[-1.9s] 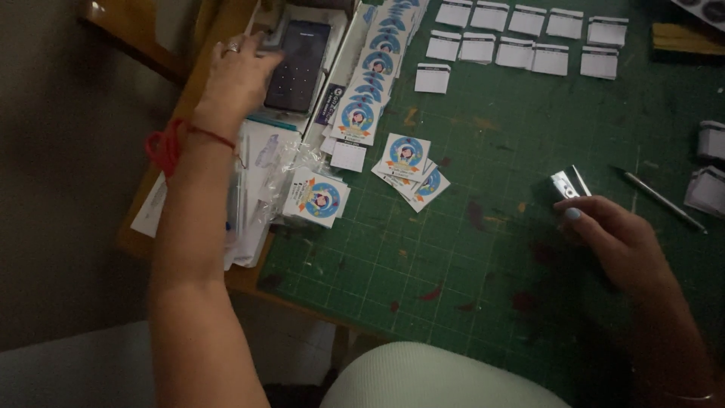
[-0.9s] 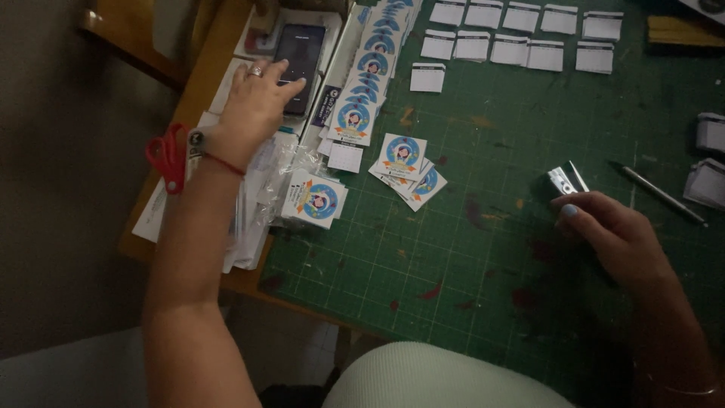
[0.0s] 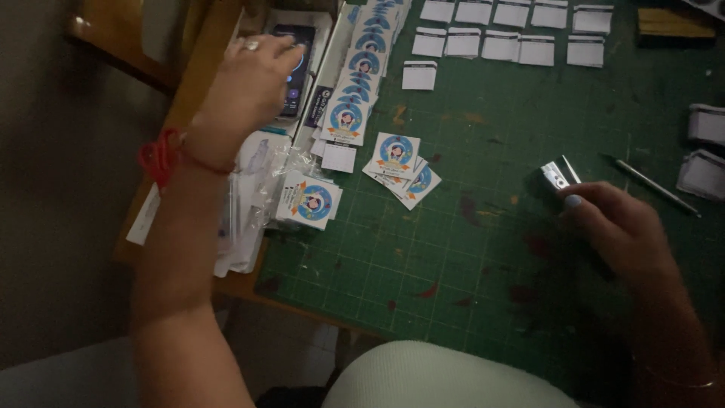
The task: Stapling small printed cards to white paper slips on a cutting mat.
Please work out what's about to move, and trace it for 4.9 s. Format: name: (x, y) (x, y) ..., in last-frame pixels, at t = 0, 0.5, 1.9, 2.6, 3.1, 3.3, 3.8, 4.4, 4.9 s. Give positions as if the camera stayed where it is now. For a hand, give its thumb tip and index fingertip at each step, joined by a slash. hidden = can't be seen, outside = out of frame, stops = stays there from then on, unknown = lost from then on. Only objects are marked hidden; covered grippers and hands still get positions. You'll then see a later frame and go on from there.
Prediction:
silver plier stapler: (569, 189) (580, 196) (587, 198) (588, 199) (589, 200) (591, 201) (606, 205) (606, 205) (594, 201)
white paper slips with black header: (419, 76) (419, 76) (419, 76) (422, 80) (423, 80) (427, 81) (515, 199) (516, 211) (507, 211)
left hand: (277, 81)/(301, 46) (437, 156)/(452, 128) (406, 85)/(409, 67) (407, 87)/(407, 67) (407, 87)/(416, 66) (411, 82)/(417, 75) (488, 201)/(497, 190) (491, 219)/(505, 206) (487, 214)/(498, 209)
right hand: (575, 203)/(561, 196) (584, 205)/(594, 189) (581, 214)/(600, 189) (584, 213)/(602, 188) (584, 212)/(604, 187) (587, 212)/(603, 187) (542, 226)/(544, 193) (527, 222)/(522, 209) (589, 231)/(612, 223)

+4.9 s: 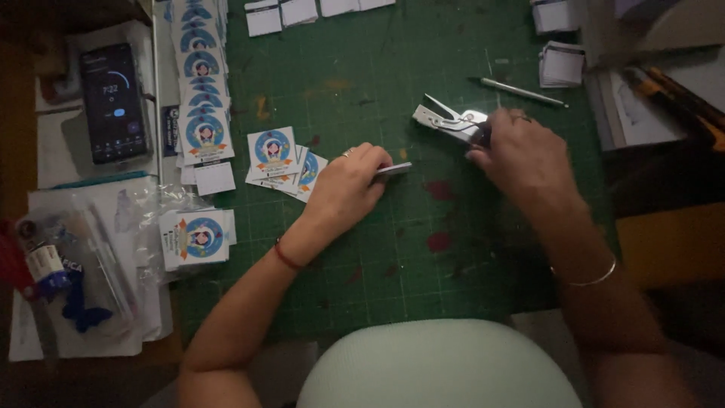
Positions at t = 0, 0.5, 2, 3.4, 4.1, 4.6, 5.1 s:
silver plier stapler: (467, 130) (484, 125) (489, 127) stops
white paper slips with black header: (393, 170) (394, 169) (395, 168) (402, 160) stops
left hand: (380, 179)/(387, 170) (380, 178)/(388, 169) (383, 180)/(390, 164) (381, 169)/(381, 164) (380, 167)/(378, 165) stops
right hand: (477, 159)/(494, 143) (493, 153)/(508, 143) (418, 174)/(408, 160) (417, 161)/(423, 163) (424, 161)/(420, 158) stops

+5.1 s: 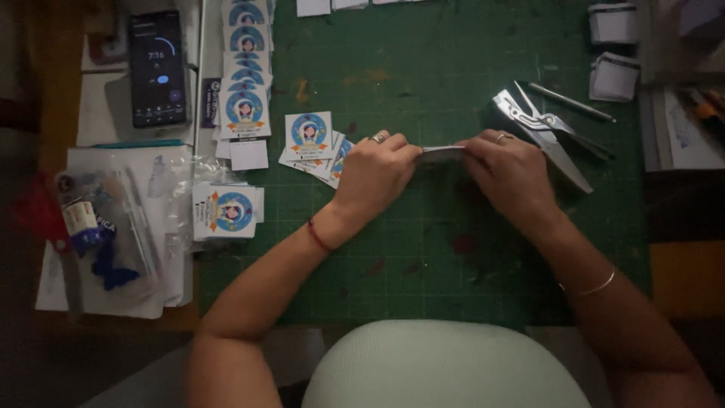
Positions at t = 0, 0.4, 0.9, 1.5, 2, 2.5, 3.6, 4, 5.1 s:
white paper slips with black header: (441, 153) (442, 152) (452, 148) (451, 150) (448, 159) (444, 161) (449, 164) (450, 168) (448, 171)
printed card with blue round logo: (308, 134) (308, 134) (311, 133) (351, 110) (421, 115) (319, 136) (441, 122) (442, 126) (445, 121)
left hand: (416, 156)/(414, 158) (417, 160)/(418, 157) (306, 157)/(304, 108) (329, 121)/(344, 91) (403, 111)/(414, 86) (303, 121)/(301, 114) (430, 142)/(430, 88) (439, 143)/(438, 108) (439, 131)/(436, 113)
right hand: (465, 157)/(462, 154) (465, 154)/(461, 152) (479, 146)/(472, 145) (480, 149)/(472, 143) (473, 162)/(467, 158) (471, 164)/(461, 161) (477, 162)/(470, 163) (477, 161)/(470, 162) (474, 163)/(464, 167)

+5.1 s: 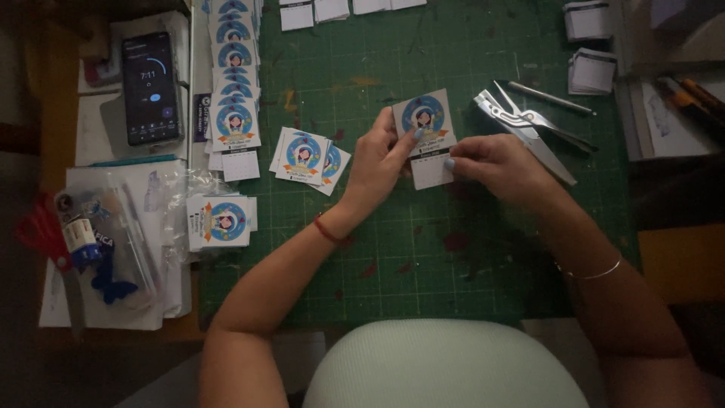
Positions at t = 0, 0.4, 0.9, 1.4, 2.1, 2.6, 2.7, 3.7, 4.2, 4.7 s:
white paper slips with black header: (432, 170) (432, 172) (438, 169) (438, 175) (440, 177) (439, 176) (439, 176) (441, 178) (447, 170) (446, 173)
printed card with blue round logo: (424, 121) (423, 121) (427, 121) (427, 126) (428, 129) (427, 126) (427, 126) (431, 127) (438, 119) (434, 126)
left hand: (418, 131)/(416, 115) (415, 135)/(429, 111) (421, 146)/(434, 114) (421, 149)/(433, 113) (420, 151)/(433, 115) (420, 151)/(434, 123) (420, 150)/(434, 122) (419, 154)/(433, 124) (414, 131)/(395, 98) (427, 156)/(434, 157)
right hand: (456, 160)/(447, 165) (454, 163)/(445, 168) (460, 157)/(451, 164) (462, 162)/(455, 170) (466, 165)/(458, 173) (466, 163)/(458, 170) (465, 163)/(457, 170) (461, 151)/(451, 162) (464, 142)/(455, 150) (462, 147)/(458, 156)

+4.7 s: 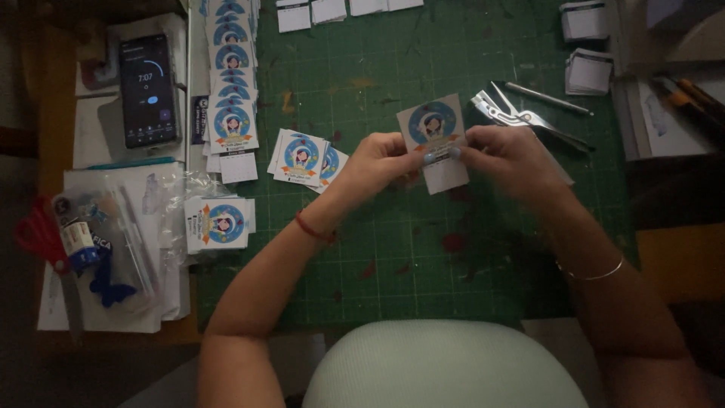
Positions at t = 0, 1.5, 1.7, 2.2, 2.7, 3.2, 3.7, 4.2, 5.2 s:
silver plier stapler: (522, 124) (507, 128) (481, 127) (456, 132) (443, 138) (435, 131) (437, 133) (448, 131) (456, 126)
white paper slips with black header: (445, 173) (400, 115) (391, 99) (391, 95) (392, 96) (407, 113) (413, 123) (414, 121) (424, 124)
printed card with blue round logo: (433, 127) (362, 73) (346, 63) (345, 64) (345, 65) (366, 79) (375, 85) (378, 83) (388, 72)
left hand: (426, 157)/(433, 158) (374, 108)/(378, 108) (365, 95)/(368, 103) (363, 91)/(359, 103) (367, 91)/(365, 102) (384, 105)/(383, 114) (393, 111)/(394, 120) (399, 113)/(397, 122) (405, 113)/(402, 118)
right hand: (461, 148)/(457, 157) (509, 157)/(524, 127) (500, 151)/(489, 125) (475, 155)/(453, 128) (466, 164)/(447, 135) (457, 161)/(441, 130) (452, 160)/(436, 131) (448, 165)/(444, 135) (444, 155)/(457, 156)

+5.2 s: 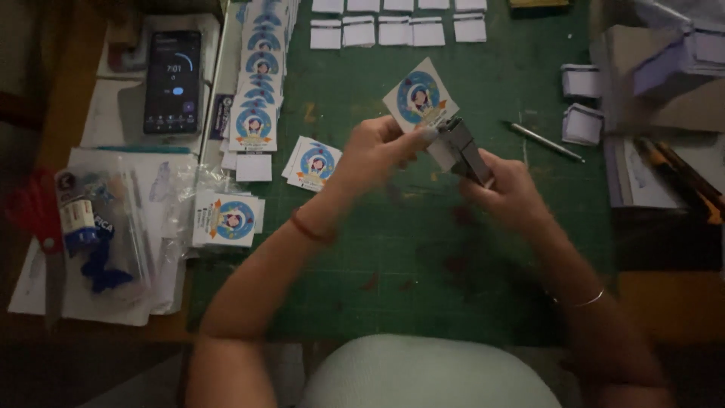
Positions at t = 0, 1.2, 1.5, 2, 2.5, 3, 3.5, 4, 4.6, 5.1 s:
white paper slips with black header: (446, 148) (453, 140) (437, 139) (429, 147) (385, 162) (241, 154) (222, 155) (237, 169) (243, 177) (257, 174)
printed card with blue round logo: (420, 99) (432, 96) (410, 93) (409, 94) (374, 107) (227, 107) (220, 105) (237, 124) (245, 134) (258, 135)
left hand: (432, 137)/(425, 142) (435, 135)/(436, 126) (415, 116)/(415, 117) (408, 121)/(410, 113) (368, 126)/(373, 119) (216, 120)/(213, 94) (202, 126)/(205, 77) (216, 143)/(228, 99) (231, 150)/(230, 107) (240, 252)/(229, 169)
right hand: (456, 180)/(466, 183) (459, 184)/(473, 168) (459, 181)/(467, 167) (464, 177)/(469, 167) (476, 182)/(474, 171) stops

